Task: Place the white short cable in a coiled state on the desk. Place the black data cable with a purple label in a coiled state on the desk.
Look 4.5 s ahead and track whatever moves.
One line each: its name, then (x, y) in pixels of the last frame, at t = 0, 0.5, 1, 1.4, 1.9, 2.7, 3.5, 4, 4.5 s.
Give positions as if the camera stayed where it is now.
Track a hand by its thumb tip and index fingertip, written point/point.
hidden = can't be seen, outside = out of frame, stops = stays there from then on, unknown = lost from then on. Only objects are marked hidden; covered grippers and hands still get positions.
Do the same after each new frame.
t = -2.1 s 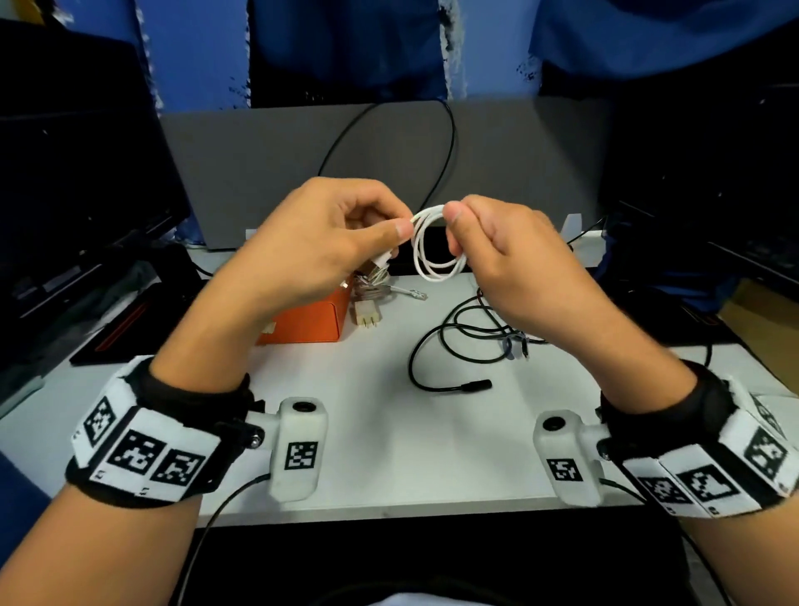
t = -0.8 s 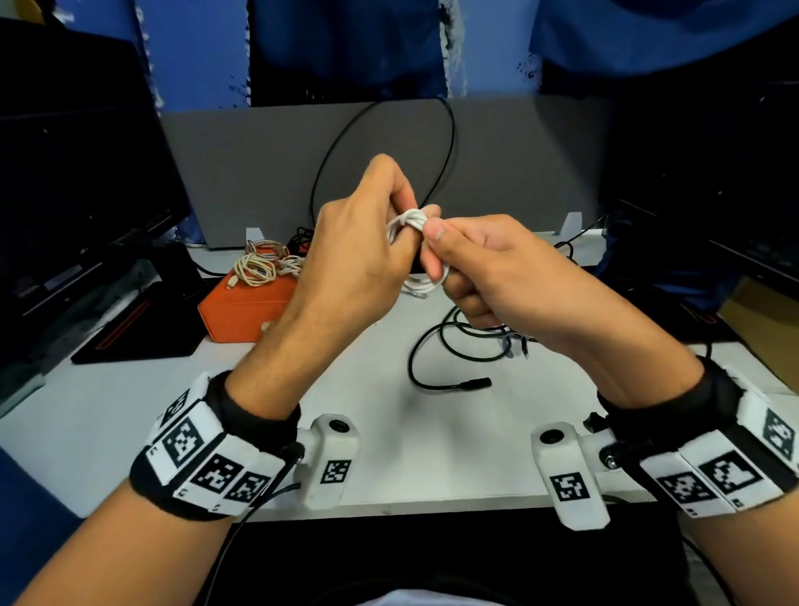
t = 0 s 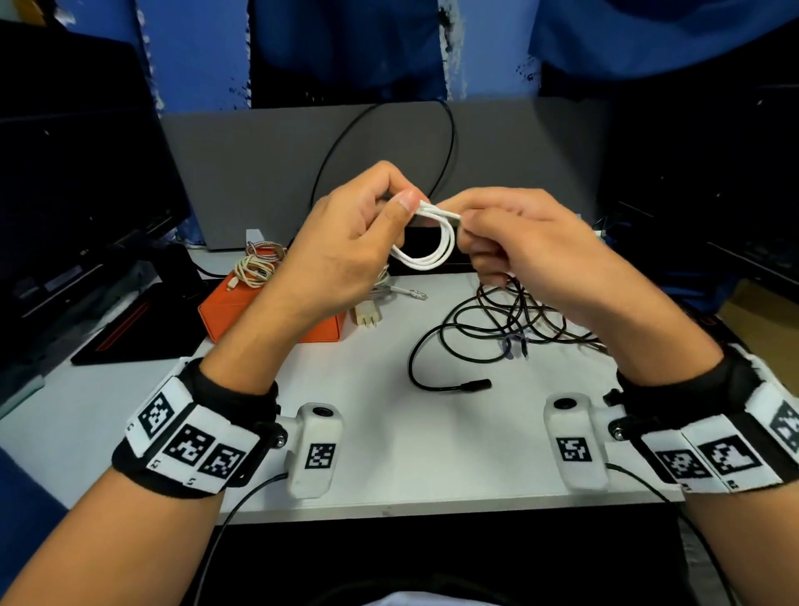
short white cable: (423, 237) (436, 223) (422, 217) (415, 204) (424, 195) (419, 229) (409, 288) stops
black data cable with purple label: (522, 325) (522, 325) (522, 325) (522, 325) (522, 325) (522, 325) (522, 325) (522, 325) (534, 313)
thin glossy black cable: (443, 330) (443, 330) (443, 330) (443, 330) (443, 330) (443, 330) (443, 330) (453, 346) (434, 231)
left hand: (411, 194)/(414, 218) (414, 184)/(423, 199) (401, 178)/(414, 187) (393, 172)/(426, 187) (416, 207)/(409, 152) (391, 215)/(398, 213) (427, 394)/(430, 368) (420, 364)/(419, 357) (368, 138)/(371, 153)
right hand: (466, 219)/(432, 240) (444, 204)/(429, 201) (426, 226)/(415, 203) (454, 199)/(425, 190) (457, 199)/(441, 180) (450, 231)/(439, 224) (435, 290)/(429, 289) (437, 325)/(444, 331) (494, 299)/(500, 294)

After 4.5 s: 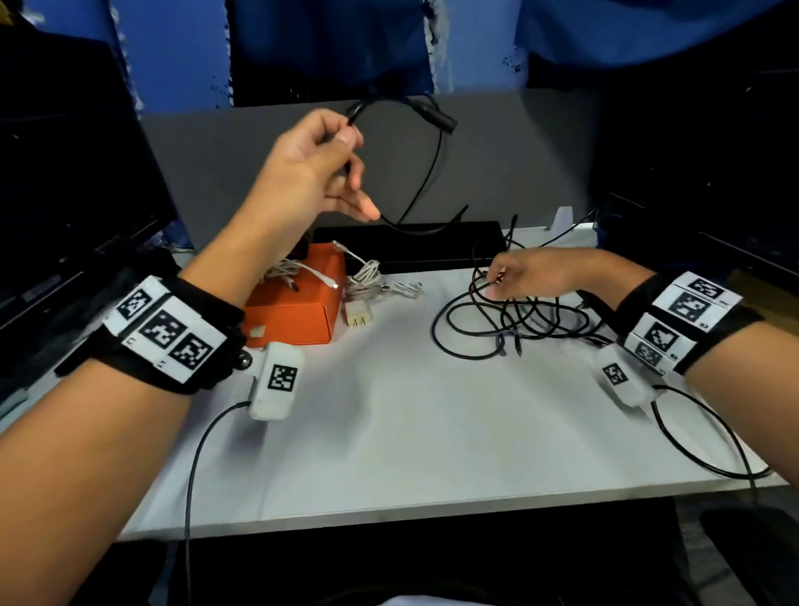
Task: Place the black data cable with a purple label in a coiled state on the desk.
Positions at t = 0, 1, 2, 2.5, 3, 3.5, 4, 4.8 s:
black data cable with purple label: (524, 312) (489, 159) (452, 69) (414, 253) (454, 169) (450, 221) (421, 281) (363, 304)
thin glossy black cable: (418, 230) (445, 292) stops
left hand: (350, 135)/(354, 151) (491, 223)/(458, 177) (250, 62)/(269, 113) (431, 166)/(402, 216) (398, 234)/(402, 272) (421, 253)/(436, 278) (421, 273)/(428, 279) (365, 196)/(374, 174)
right hand: (486, 297)/(492, 291) (513, 159)/(500, 155) (635, 95)/(635, 127) (426, 139)/(408, 79) (540, 148)/(522, 137) (473, 185)/(463, 194) (436, 252)/(437, 263) (403, 327)/(415, 335)

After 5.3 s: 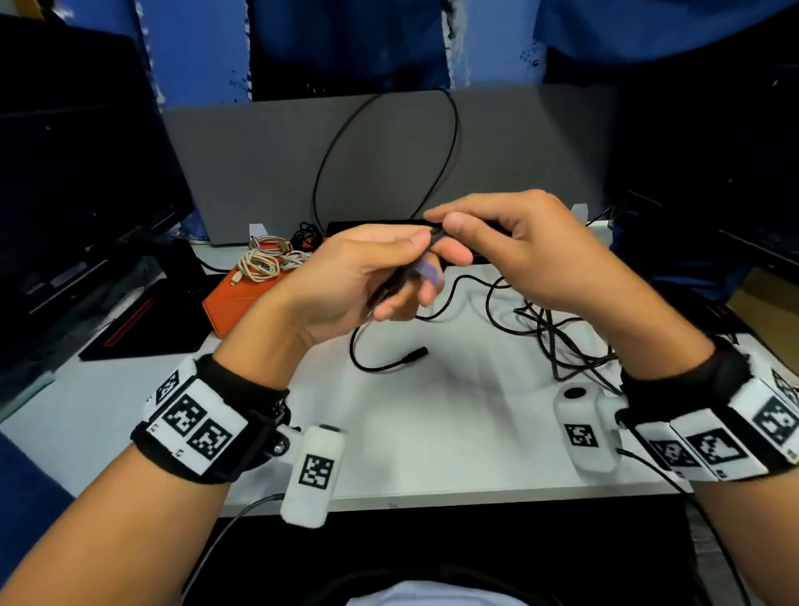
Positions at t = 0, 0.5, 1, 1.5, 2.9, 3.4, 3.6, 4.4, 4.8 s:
black data cable with purple label: (422, 250) (409, 233) (401, 260) (423, 235) (417, 259) (338, 190) (417, 221) (438, 258) (445, 252)
left hand: (427, 237)/(461, 264) (418, 199)/(464, 212) (395, 216)/(401, 234) (424, 228)/(446, 250) (416, 266)/(405, 300) (330, 161)/(343, 184) (413, 205)/(423, 232) (441, 229)/(465, 278) (449, 213)/(460, 259)
right hand: (447, 217)/(426, 220) (462, 187)/(454, 220) (427, 306)/(420, 323) (451, 204)/(456, 256) (464, 279)/(493, 286) (526, 266)/(534, 199) (450, 216)/(436, 158) (465, 182)/(443, 233) (461, 169)/(454, 224)

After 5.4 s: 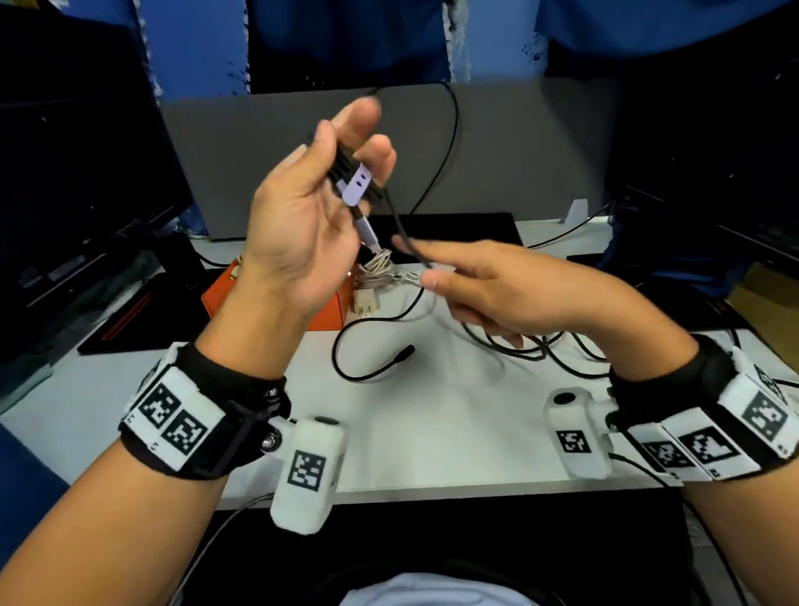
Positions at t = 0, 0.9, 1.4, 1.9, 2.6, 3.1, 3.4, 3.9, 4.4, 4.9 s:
black data cable with purple label: (356, 181) (419, 249) (441, 251) (352, 175) (390, 249) (303, 187) (328, 208) (421, 238) (428, 265) (454, 240)
left hand: (332, 140)/(371, 119) (428, 199)/(445, 242) (453, 208)/(513, 276) (327, 121)/(385, 109) (413, 267)/(384, 308) (291, 148)/(292, 177) (332, 171)/(331, 199) (406, 181)/(388, 237) (421, 207)/(430, 247) (430, 181)/(436, 231)
right hand: (425, 275)/(381, 250) (446, 181)/(436, 240) (466, 172)/(466, 272) (436, 224)/(409, 204) (481, 275)/(479, 291) (580, 151)/(583, 193) (579, 179)/(577, 206) (438, 196)/(407, 198) (440, 200)/(449, 234) (468, 162)/(461, 212)

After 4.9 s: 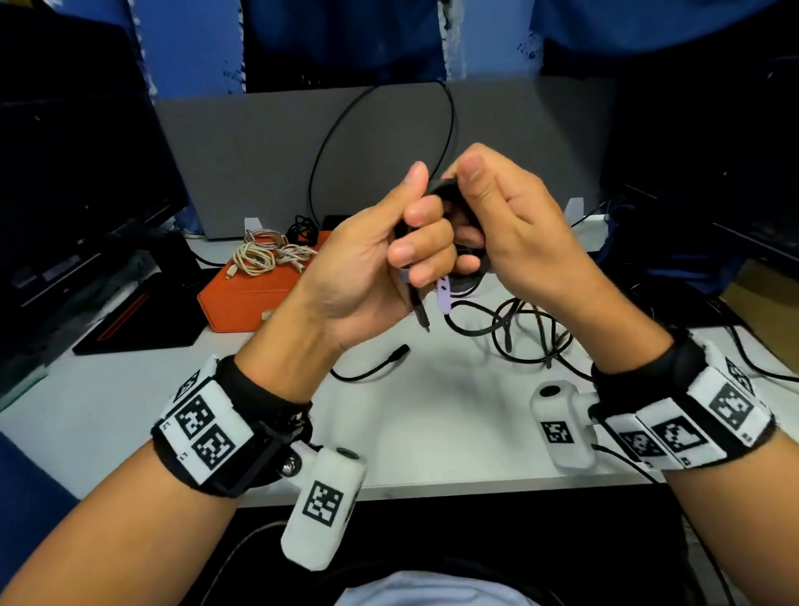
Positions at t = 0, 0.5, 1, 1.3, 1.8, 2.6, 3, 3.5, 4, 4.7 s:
black data cable with purple label: (449, 237) (342, 171) (392, 225) (431, 250) (434, 233) (439, 244) (452, 224) (375, 174) (406, 275) (424, 236)
left hand: (425, 179)/(432, 229) (306, 118)/(363, 121) (426, 235)/(405, 271) (425, 219)/(425, 272) (400, 191)/(425, 232) (416, 171)/(411, 235) (420, 162)/(433, 209) (353, 134)/(404, 161) (420, 249)/(371, 290) (411, 174)/(399, 226)
right hand: (464, 160)/(457, 210) (417, 269)/(407, 286) (424, 273)/(433, 297) (464, 192)/(475, 219) (440, 195)/(448, 235) (432, 183)/(444, 231) (452, 158)/(446, 210) (399, 277)/(416, 298) (509, 245)/(507, 254) (438, 181)/(407, 184)

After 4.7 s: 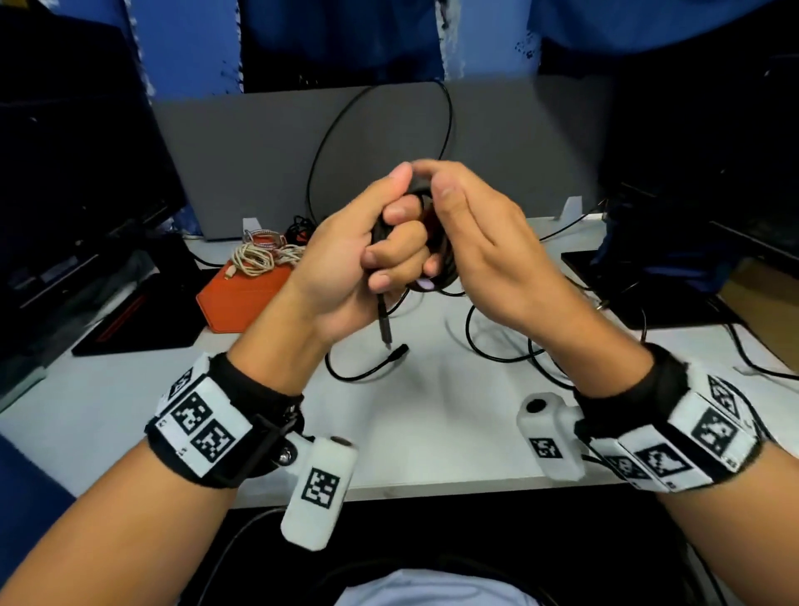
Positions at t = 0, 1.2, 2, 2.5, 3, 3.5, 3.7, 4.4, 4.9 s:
black data cable with purple label: (422, 235) (385, 192) (423, 231) (430, 226) (434, 205) (445, 204) (441, 199) (443, 205) (438, 208)
left hand: (408, 173)/(397, 225) (397, 180)/(419, 224) (406, 168)/(404, 229) (407, 155)/(409, 218) (393, 156)/(414, 212) (424, 180)/(431, 219) (410, 171)/(414, 220) (422, 224)/(422, 263) (403, 179)/(410, 183)
right hand: (435, 179)/(404, 183) (389, 290)/(391, 312) (448, 173)/(433, 226) (443, 160)/(444, 219) (460, 144)/(447, 197) (467, 136)/(472, 199) (467, 132)/(436, 180) (480, 147)/(476, 200) (457, 167)/(465, 220)

